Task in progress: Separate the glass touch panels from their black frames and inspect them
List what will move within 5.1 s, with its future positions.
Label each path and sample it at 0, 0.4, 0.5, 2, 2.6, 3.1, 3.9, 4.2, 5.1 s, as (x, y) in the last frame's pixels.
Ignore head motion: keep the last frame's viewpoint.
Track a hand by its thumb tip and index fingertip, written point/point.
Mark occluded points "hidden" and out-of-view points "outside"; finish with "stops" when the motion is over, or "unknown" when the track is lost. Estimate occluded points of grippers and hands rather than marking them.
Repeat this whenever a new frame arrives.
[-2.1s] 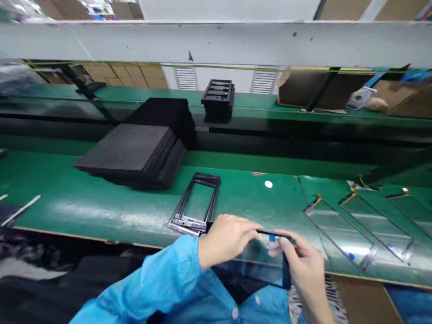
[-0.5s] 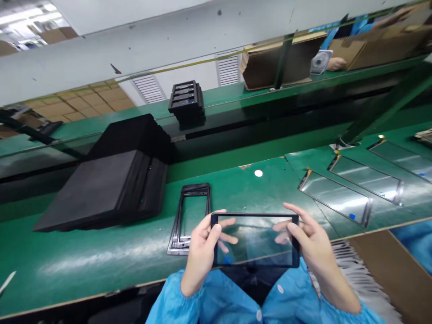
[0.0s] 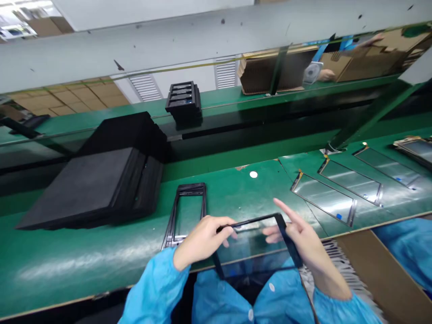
black-framed glass touch panel: (257, 248) (267, 221) (269, 223) (270, 224) (265, 241) (271, 219) (265, 237) (260, 246) (242, 267)
left hand: (235, 228)/(241, 229) (247, 230)/(247, 218) (247, 233)/(247, 219) (248, 250)/(245, 218) (242, 230)/(239, 203) (237, 229)/(241, 218) (230, 224)/(236, 218) (246, 229)/(252, 225) (236, 235)/(233, 205)
right hand: (285, 219)/(272, 204) (265, 218)/(270, 201) (269, 219)/(273, 200) (264, 219)/(266, 201) (260, 231)/(261, 209) (273, 221)/(276, 214) (270, 246)/(269, 237) (262, 252)/(262, 243) (252, 254)/(249, 253)

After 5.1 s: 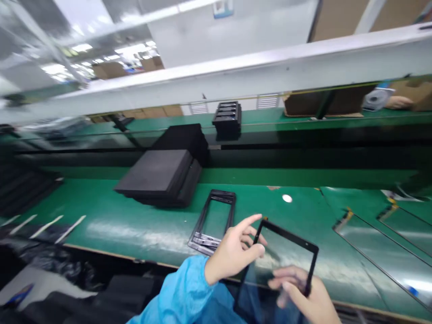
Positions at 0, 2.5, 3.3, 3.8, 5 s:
black-framed glass touch panel: (275, 274) (153, 167) stops
glass touch panel with ribbon cable: (388, 257) (346, 278) (295, 275) (289, 269) (288, 269)
black plastic frame: (215, 221) (222, 215) (272, 239) (280, 252) (287, 263)
left hand: (263, 250)/(263, 219) (214, 191)/(211, 188) (253, 220)/(252, 202) (258, 234)/(259, 217) (263, 235)/(261, 216)
right hand: (277, 276)/(273, 275) (353, 279)/(360, 263) (313, 269)/(318, 245) (305, 264)/(313, 241) (301, 265)/(311, 243)

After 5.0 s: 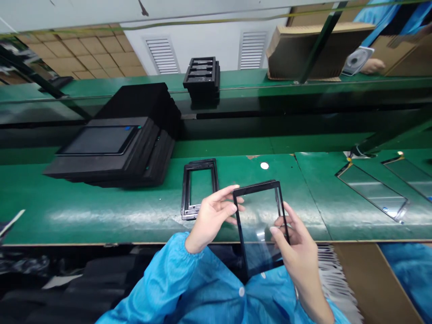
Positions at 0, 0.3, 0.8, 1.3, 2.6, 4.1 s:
glass touch panel with ribbon cable: (262, 229) (259, 235) (257, 248) (264, 255) (255, 238) (261, 255)
black plastic frame: (261, 227) (259, 234) (257, 248) (264, 255) (255, 238) (261, 255)
left hand: (239, 205)/(238, 187) (241, 209)/(240, 192) (239, 220)/(240, 205) (250, 233)/(260, 207) (257, 220)/(261, 218) (252, 232)/(259, 210)
right hand: (273, 225)/(283, 205) (287, 219)/(290, 199) (287, 212)/(279, 210) (262, 219)/(256, 216) (285, 226)/(279, 220) (266, 223)/(258, 226)

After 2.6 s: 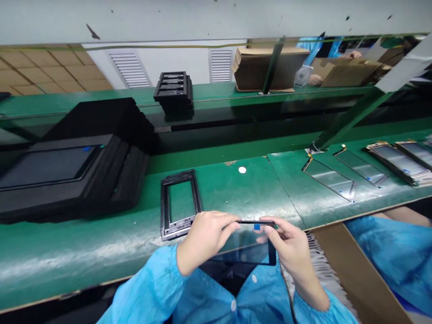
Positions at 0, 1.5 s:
glass touch panel with ribbon cable: (238, 244) (244, 261)
black plastic frame: (238, 244) (244, 261)
left hand: (238, 225)/(242, 222) (233, 239)/(238, 215)
right hand: (263, 225)/(258, 221) (245, 227)/(238, 231)

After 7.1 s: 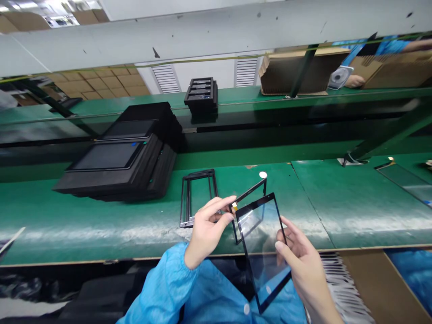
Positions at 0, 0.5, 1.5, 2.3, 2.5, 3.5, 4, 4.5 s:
glass touch panel with ribbon cable: (265, 251) (263, 241) (261, 240) (258, 260) (263, 262) (253, 242) (254, 251) (252, 256)
black plastic frame: (248, 212) (259, 235) (259, 238) (258, 260) (263, 262) (253, 242) (254, 251) (252, 256)
left hand: (233, 213)/(236, 199) (238, 217)/(238, 200) (240, 215)/(238, 199) (237, 231)/(240, 219) (250, 243)/(256, 220) (230, 221)/(225, 209) (248, 229)/(255, 227) (248, 224)/(256, 220)
right hand: (277, 239)/(279, 218) (277, 236)/(283, 217) (274, 238)/(279, 219) (283, 222)/(276, 224) (265, 228)/(262, 225) (297, 224)/(287, 235) (283, 234)/(280, 228) (276, 223)/(263, 218)

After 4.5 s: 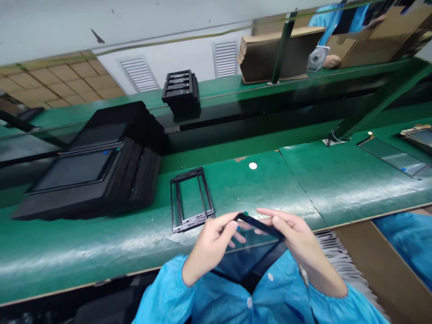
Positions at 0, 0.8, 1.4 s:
glass touch panel with ribbon cable: (247, 252) (249, 250) (250, 232)
black plastic frame: (247, 252) (249, 250) (250, 232)
left hand: (240, 220)/(249, 214) (231, 221)/(233, 208) (223, 216)/(219, 209)
right hand: (268, 215)/(255, 211) (272, 211)/(264, 223) (287, 214)/(280, 208)

